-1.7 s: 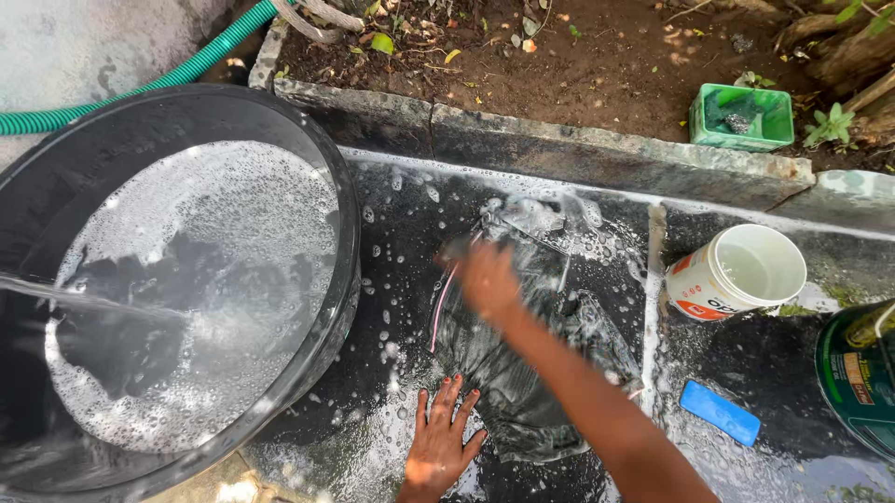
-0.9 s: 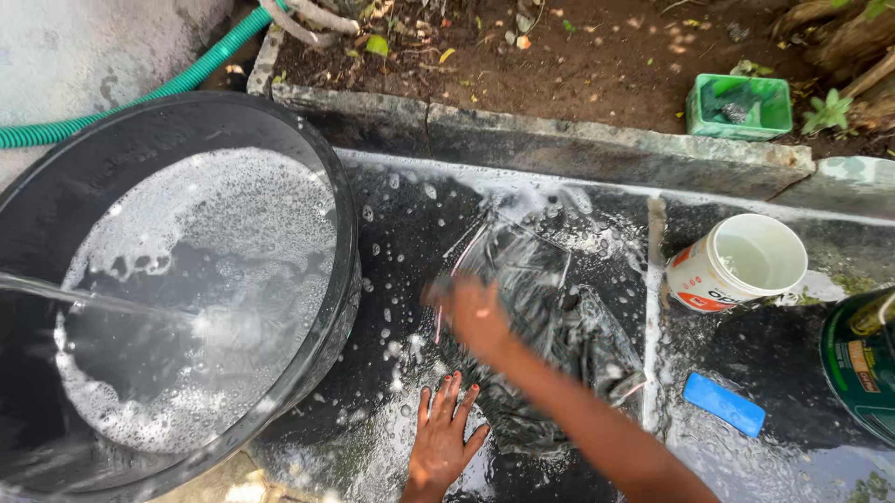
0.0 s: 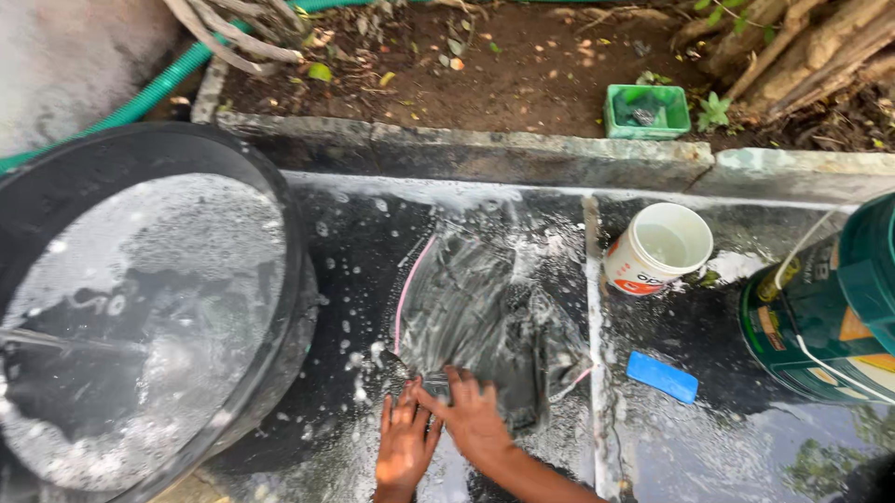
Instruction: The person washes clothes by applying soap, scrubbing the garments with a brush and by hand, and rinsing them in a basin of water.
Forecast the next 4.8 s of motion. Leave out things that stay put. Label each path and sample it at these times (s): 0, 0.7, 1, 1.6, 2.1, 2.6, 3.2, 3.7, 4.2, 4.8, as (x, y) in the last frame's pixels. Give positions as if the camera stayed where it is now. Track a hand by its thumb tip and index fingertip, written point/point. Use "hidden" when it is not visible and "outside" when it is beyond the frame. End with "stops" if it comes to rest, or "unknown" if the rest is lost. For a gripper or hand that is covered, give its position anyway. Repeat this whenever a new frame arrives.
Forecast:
dark shorts with pink trim: (482, 324) (485, 332) (505, 327) (482, 349) (485, 293) (522, 281) (472, 275) (500, 273) (486, 286) (493, 236)
oval scrub brush: (445, 387) (654, 321) (690, 418) stops
left hand: (441, 420)/(430, 391) (464, 421)/(466, 404) (515, 314)/(505, 307) (493, 234)/(489, 233) (480, 286)/(462, 261) (487, 251)/(493, 246) (489, 238)/(457, 216) (480, 223)/(465, 227) (464, 220)/(478, 214) (440, 254)/(425, 252)
right hand: (451, 407)/(424, 385) (583, 346)/(581, 314) (525, 340)/(541, 294) (496, 284)/(498, 215) (504, 240)/(492, 230) (572, 189)/(558, 187) (500, 249)/(498, 248) (549, 194)/(545, 199) (524, 217)/(522, 218) (551, 130)/(573, 146)

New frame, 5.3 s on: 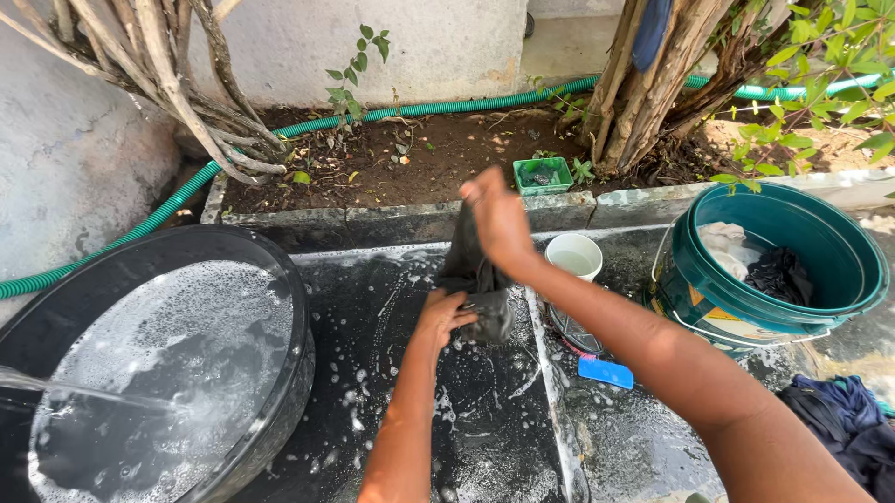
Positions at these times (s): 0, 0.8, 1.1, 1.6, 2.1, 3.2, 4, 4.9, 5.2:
dark shorts with pink trim: (473, 279) (450, 291) (456, 309) (493, 255) (446, 294) (465, 269) (469, 268) (464, 328) (464, 334)
white plastic tub with orange label: (572, 261) (572, 261) (572, 261) (572, 261) (572, 261) (572, 261) (572, 261) (566, 265) (511, 279)
left hand: (463, 294)/(461, 295) (450, 241)/(460, 253) (480, 241)/(482, 255) (503, 258)/(507, 262) (384, 244)/(388, 259) (460, 313)/(444, 285) (414, 266)/(401, 262) (438, 314)/(444, 311) (443, 306)/(449, 306)
right hand: (468, 185)/(485, 189) (506, 243)/(498, 250) (460, 290)/(453, 280) (466, 250)/(460, 245) (478, 266)/(475, 264) (474, 212)/(460, 200) (544, 224)/(536, 217) (565, 279)/(563, 270) (524, 308)/(512, 303)

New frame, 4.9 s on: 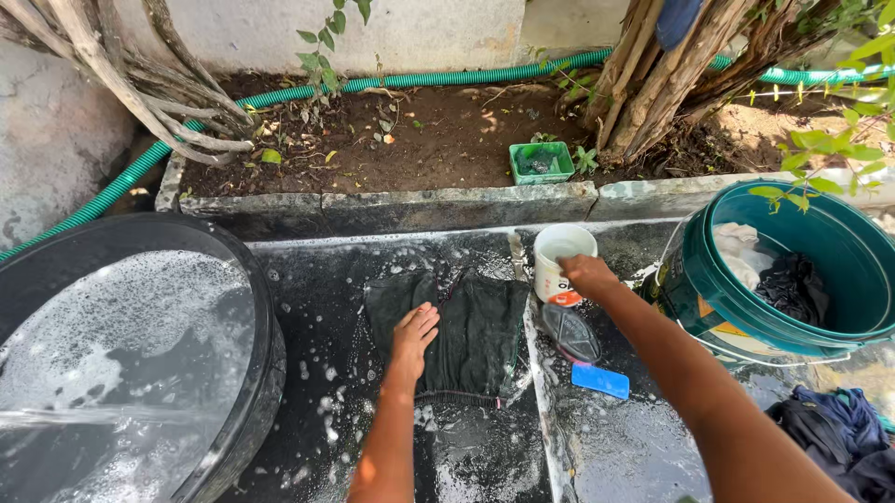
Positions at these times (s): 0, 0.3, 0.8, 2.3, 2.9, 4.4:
dark shorts with pink trim: (450, 333) (450, 339) (450, 339) (430, 356) (430, 362) (437, 350)
blue soap bar: (600, 380) (600, 380) (600, 380) (452, 351) (464, 376) (433, 382)
white plastic tub with orange label: (562, 264) (504, 287) (568, 260) (596, 268) stops
left hand: (423, 312)/(429, 307) (427, 302)/(434, 300) (493, 301)/(496, 298) (464, 455)/(467, 429) (462, 456)/(466, 431) (470, 453)/(473, 428)
right hand: (559, 274)/(558, 263) (516, 311)/(502, 305) (581, 274)/(564, 261) (450, 369)/(437, 349) (459, 404)/(447, 377) (414, 406)/(396, 398)

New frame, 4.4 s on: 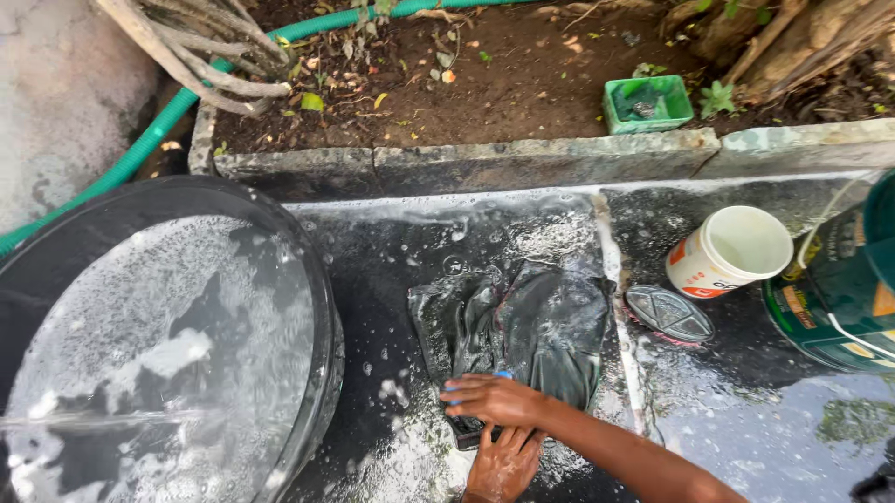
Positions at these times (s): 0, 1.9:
blue soap bar: (501, 379) (501, 277)
right hand: (475, 398)/(454, 386) (515, 283)/(500, 262)

